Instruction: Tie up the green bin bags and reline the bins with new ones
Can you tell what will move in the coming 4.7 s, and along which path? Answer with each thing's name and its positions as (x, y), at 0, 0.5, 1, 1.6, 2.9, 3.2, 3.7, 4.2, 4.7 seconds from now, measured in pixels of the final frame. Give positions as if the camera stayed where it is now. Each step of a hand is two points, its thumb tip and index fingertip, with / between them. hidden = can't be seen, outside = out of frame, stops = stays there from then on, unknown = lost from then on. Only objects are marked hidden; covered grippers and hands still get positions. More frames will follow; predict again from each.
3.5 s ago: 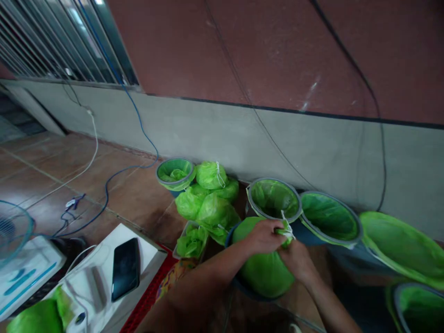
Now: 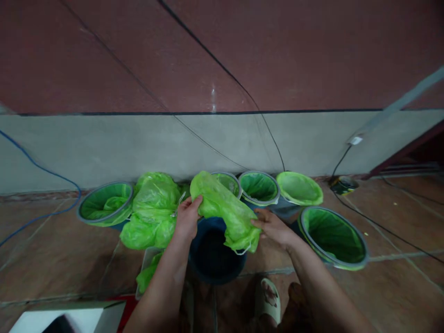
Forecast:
green drawstring bin bag: (225, 209) (228, 200) (248, 215) (244, 224) (248, 241) (248, 243) (251, 253) (254, 227) (254, 221)
left hand: (204, 195)/(203, 197) (185, 190)/(177, 185) (242, 218)/(246, 212) (216, 211)/(224, 200) (230, 223)/(233, 223) (233, 216)/(237, 215) (236, 222)/(244, 208) (223, 207)/(227, 206) (221, 202)/(224, 199)
right hand: (251, 218)/(252, 209) (276, 198)/(277, 197) unknown

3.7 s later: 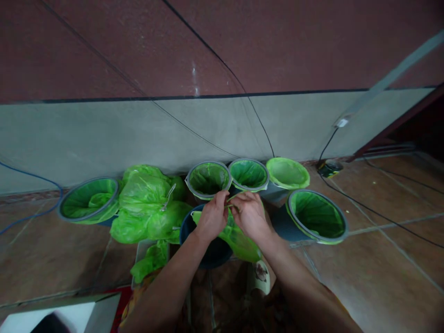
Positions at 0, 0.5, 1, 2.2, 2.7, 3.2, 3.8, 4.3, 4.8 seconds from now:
green drawstring bin bag: (237, 239) (239, 214) (240, 208) (239, 201) (247, 195) (213, 179) (203, 212) (196, 248) (191, 289)
left hand: (223, 210)/(230, 196) (208, 197)/(213, 195) (206, 191)/(209, 189) (188, 196)/(191, 188) (173, 185)/(174, 179) (147, 189)/(146, 189) (168, 223)/(186, 226) (170, 244)/(165, 241) (95, 315)/(82, 315)
right hand: (234, 207)/(227, 208) (266, 187)/(261, 184) (264, 189)/(262, 186) (311, 182)/(310, 176) (328, 184)/(321, 175) (269, 213)/(264, 220) (219, 267)/(216, 274) (232, 222)/(231, 217) (232, 211)/(218, 219)

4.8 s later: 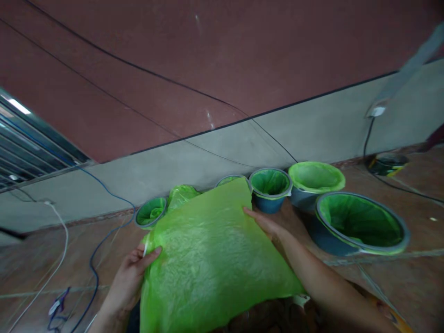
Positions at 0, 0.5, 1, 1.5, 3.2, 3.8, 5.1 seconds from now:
green drawstring bin bag: (212, 259) (217, 254) (228, 243) (227, 231) (230, 241) (226, 235) (221, 231)
left hand: (164, 253)/(158, 256) (166, 244)/(166, 236) (167, 237)/(165, 220) (176, 234)/(172, 224) (179, 246)/(182, 239) (179, 247)/(179, 240) (159, 247)/(162, 243)
right hand: (242, 211)/(233, 218) (264, 209)/(265, 202) (273, 208)/(268, 201) (274, 212)/(270, 202) (279, 192)/(280, 201) (271, 223)/(263, 216) (278, 211)/(274, 207)

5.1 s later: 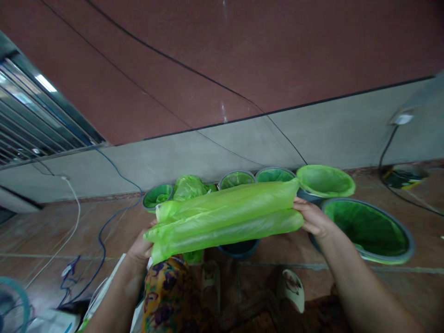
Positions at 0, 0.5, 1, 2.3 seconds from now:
green drawstring bin bag: (225, 218) (215, 224) (230, 231) (240, 230)
left hand: (167, 225)/(170, 222) (168, 224)/(167, 222) (211, 225)/(215, 225) (226, 214)/(229, 217)
right hand: (283, 205)/(280, 201) (271, 219)/(271, 223) (255, 232)/(249, 232) (247, 229)/(246, 222)

